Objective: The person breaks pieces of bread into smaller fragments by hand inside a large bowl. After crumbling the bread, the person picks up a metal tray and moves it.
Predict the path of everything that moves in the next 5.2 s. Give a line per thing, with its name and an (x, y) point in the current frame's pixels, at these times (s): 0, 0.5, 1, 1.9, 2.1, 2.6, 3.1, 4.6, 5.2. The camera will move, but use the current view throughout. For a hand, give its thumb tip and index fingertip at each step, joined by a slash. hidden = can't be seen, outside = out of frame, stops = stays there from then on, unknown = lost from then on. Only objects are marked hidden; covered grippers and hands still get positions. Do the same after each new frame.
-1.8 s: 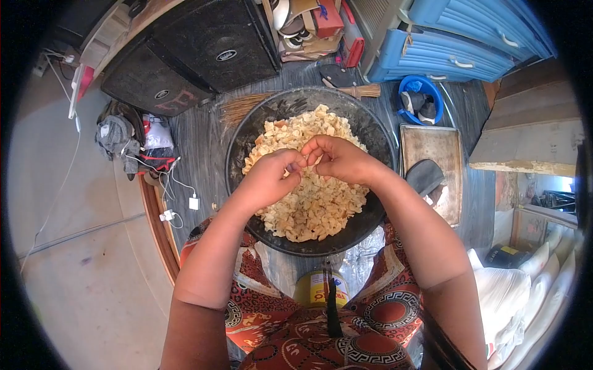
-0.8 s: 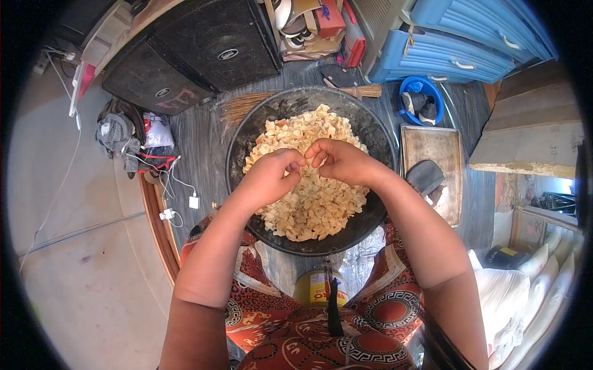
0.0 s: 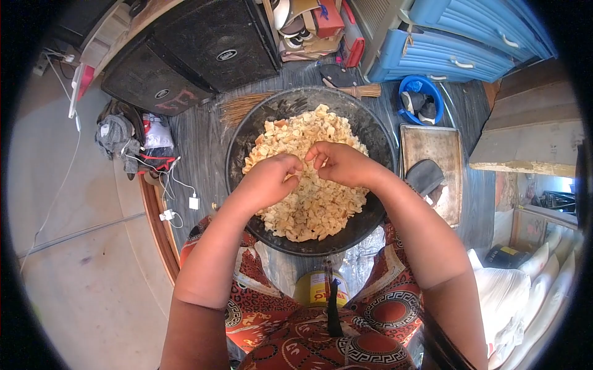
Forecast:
bread pieces: (307, 166) (306, 172) (307, 174) (305, 172) (304, 175) (309, 189) (302, 171) (307, 170) (311, 154)
left hand: (296, 181)/(297, 169) (292, 191)/(293, 177) (291, 184)/(291, 172) (253, 175)/(261, 189) (259, 181)/(269, 191) (295, 174)/(296, 181) (296, 180)/(288, 153) (244, 148)/(237, 128) (296, 168)/(303, 145)
right hand: (322, 174)/(309, 160) (324, 176)/(313, 163) (330, 175)/(320, 162) (346, 171)/(350, 185) (333, 171)/(338, 182) (323, 172)/(325, 177) (312, 184)/(309, 164) (312, 172)/(316, 155) (306, 160)/(308, 131)

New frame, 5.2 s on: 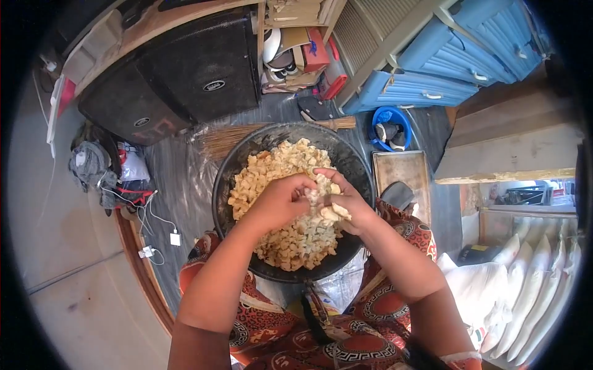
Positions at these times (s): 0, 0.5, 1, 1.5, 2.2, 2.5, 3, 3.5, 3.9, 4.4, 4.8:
bread pieces: (322, 196) (308, 185) (312, 182) (311, 183) (306, 190) (308, 201) (305, 206) (298, 209) (309, 209) (324, 225) (323, 208)
left hand: (310, 209)/(312, 188) (294, 178)/(290, 181) (304, 196)/(305, 181) (305, 200)/(307, 186) (309, 195)/(310, 183) (306, 212)/(311, 199) (292, 214)/(295, 201) (275, 231)/(277, 223) (284, 206)/(285, 201) (322, 224)/(316, 216) (316, 225)/(312, 217)
right hand: (319, 202)/(315, 174) (318, 199)/(309, 173) (314, 195)/(310, 168) (314, 199)/(310, 170) (312, 203)/(313, 191) (314, 215)/(313, 204) (320, 216)/(323, 207) (329, 219)/(318, 202) (343, 218)/(335, 202) (329, 233)/(325, 223) (336, 211)/(334, 201)

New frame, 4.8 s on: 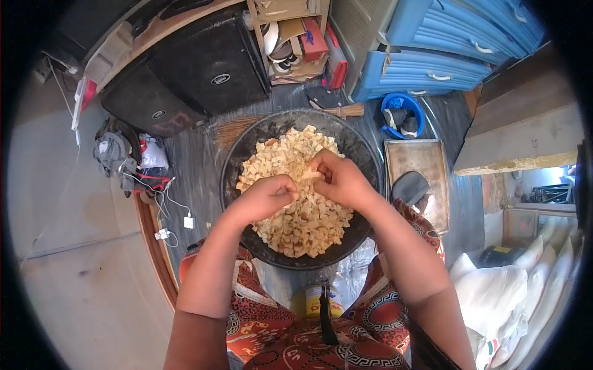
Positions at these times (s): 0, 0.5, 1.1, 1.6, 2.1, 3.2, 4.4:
bread pieces: (304, 182) (294, 183) (282, 188) (291, 195) (290, 195) (272, 171) (269, 170)
left hand: (296, 200)/(295, 192) (293, 177)/(294, 177) (253, 175)/(253, 159) (233, 180)/(225, 163) (225, 182)/(218, 165) (270, 174)/(272, 162) (271, 176)/(268, 169)
right hand: (315, 185)/(314, 175) (301, 185)/(306, 178) (313, 174)/(311, 165) (278, 228)/(275, 215) (306, 191)/(308, 184) (269, 181)/(272, 168) (281, 180)/(276, 165)

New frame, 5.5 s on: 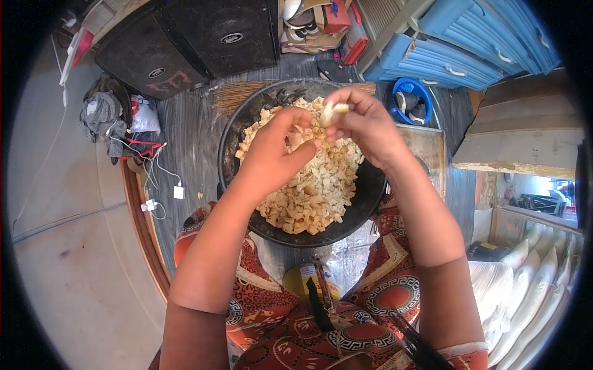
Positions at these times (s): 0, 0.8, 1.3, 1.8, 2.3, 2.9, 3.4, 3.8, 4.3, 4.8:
bread pieces: (320, 125) (303, 132) (310, 137) (310, 136) (309, 142) (308, 168) (307, 147) (321, 146) (312, 139) (313, 138)
left hand: (312, 138)/(309, 127) (297, 137)/(296, 133) (306, 139)/(301, 140) (308, 134)/(305, 131) (302, 142)/(305, 135) (282, 161)/(285, 140) (290, 166)/(289, 140) (302, 161)/(316, 134) (306, 148)/(309, 137) (309, 138)/(312, 131)
right hand: (338, 113)/(333, 100) (328, 136)/(329, 120) (319, 144)/(320, 138) (318, 142)/(324, 141) (320, 145)/(325, 141) (322, 201)/(328, 183) (311, 157)/(310, 140) (330, 164)/(323, 152) (324, 142)/(330, 136) (326, 147)/(328, 134)

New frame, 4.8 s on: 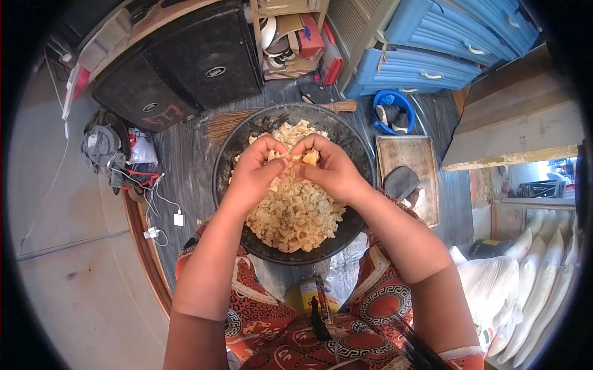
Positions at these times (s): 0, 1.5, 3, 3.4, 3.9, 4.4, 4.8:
dark grey cap with patterned trim: (401, 183) (401, 183) (401, 183) (401, 183) (399, 186) (424, 130) (399, 100)
bread pieces: (296, 160) (302, 166) (294, 185) stops
left hand: (282, 161)/(284, 155) (295, 168)/(295, 157) (275, 163)/(273, 154) (257, 170)/(260, 134) (281, 185)/(278, 157) (286, 187)/(279, 165) unknown
right hand: (297, 168)/(297, 157) (307, 163)/(298, 159) (283, 165)/(289, 153) (420, 114)/(421, 112) (394, 196)/(409, 192) (429, 134)/(425, 132) (403, 203)/(413, 207)

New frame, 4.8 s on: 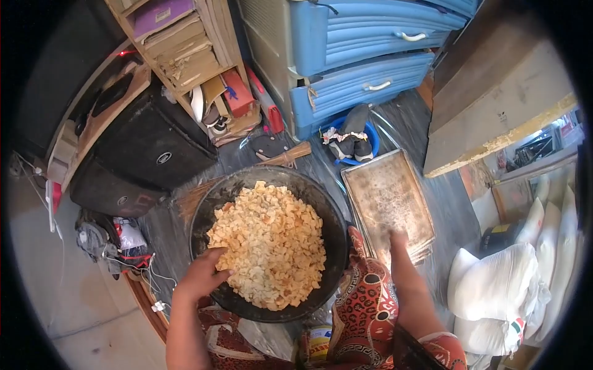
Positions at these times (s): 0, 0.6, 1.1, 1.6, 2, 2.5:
rectangular metal tray: (388, 203) (389, 208) (401, 223) (392, 226) (389, 221) (392, 220)
right hand: (389, 229)/(402, 229) (401, 251)/(390, 254) (418, 256)/(413, 256) (394, 269)/(391, 269) (394, 265)/(390, 267) (392, 261)/(387, 266)

